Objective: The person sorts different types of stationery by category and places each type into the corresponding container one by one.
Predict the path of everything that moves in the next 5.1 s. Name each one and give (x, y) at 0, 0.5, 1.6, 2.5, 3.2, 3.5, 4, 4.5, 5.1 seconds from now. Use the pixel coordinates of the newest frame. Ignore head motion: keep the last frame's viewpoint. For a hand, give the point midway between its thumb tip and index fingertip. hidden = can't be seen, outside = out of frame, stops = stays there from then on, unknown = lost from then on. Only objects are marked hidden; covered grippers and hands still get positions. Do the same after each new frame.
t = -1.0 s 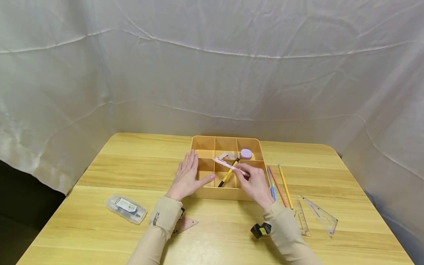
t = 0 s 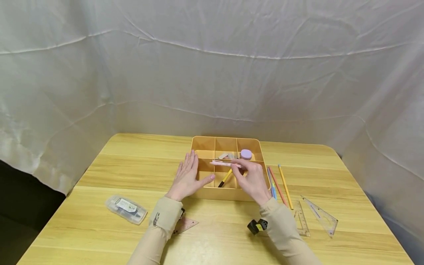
pink pen: (228, 164) (228, 164) (227, 164) (223, 166) stops
right hand: (232, 165) (232, 165) (231, 164) (229, 167) (229, 170) (229, 170) (229, 172) (229, 173) (230, 167)

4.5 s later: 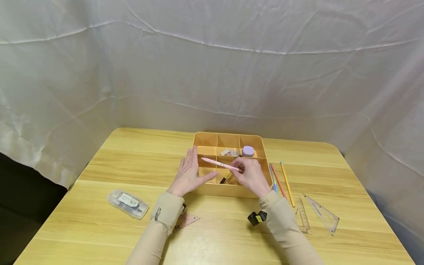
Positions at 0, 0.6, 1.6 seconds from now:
pink pen: (221, 164) (224, 162) (234, 159)
right hand: (232, 170) (232, 164) (245, 152)

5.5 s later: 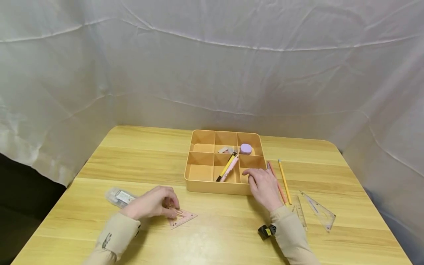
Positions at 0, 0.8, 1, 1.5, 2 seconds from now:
small pink set square: (181, 216) (183, 213) (183, 208) (180, 193) (189, 154)
left hand: (179, 211) (181, 209) (181, 206) (176, 195) (181, 158)

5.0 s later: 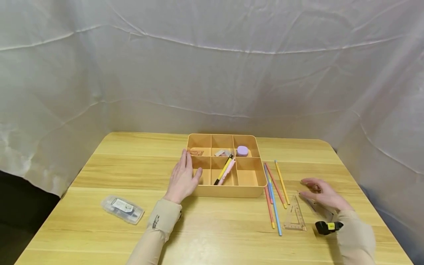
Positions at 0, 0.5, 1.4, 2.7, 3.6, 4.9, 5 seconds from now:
right hand: (302, 188) (302, 191) (300, 195) (302, 192) (301, 190) (318, 208) (317, 207)

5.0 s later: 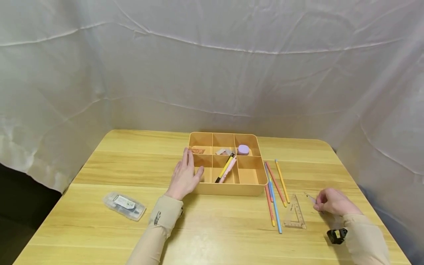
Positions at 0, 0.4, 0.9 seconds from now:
clear set square with purple markings: (319, 205) (319, 201) (277, 161)
right hand: (317, 206) (314, 199) (276, 160)

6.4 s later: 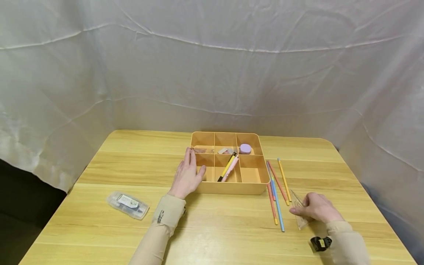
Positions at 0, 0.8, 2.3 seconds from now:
clear set square with black scale: (299, 211) (295, 186) (239, 146)
right hand: (298, 210) (292, 185) (241, 142)

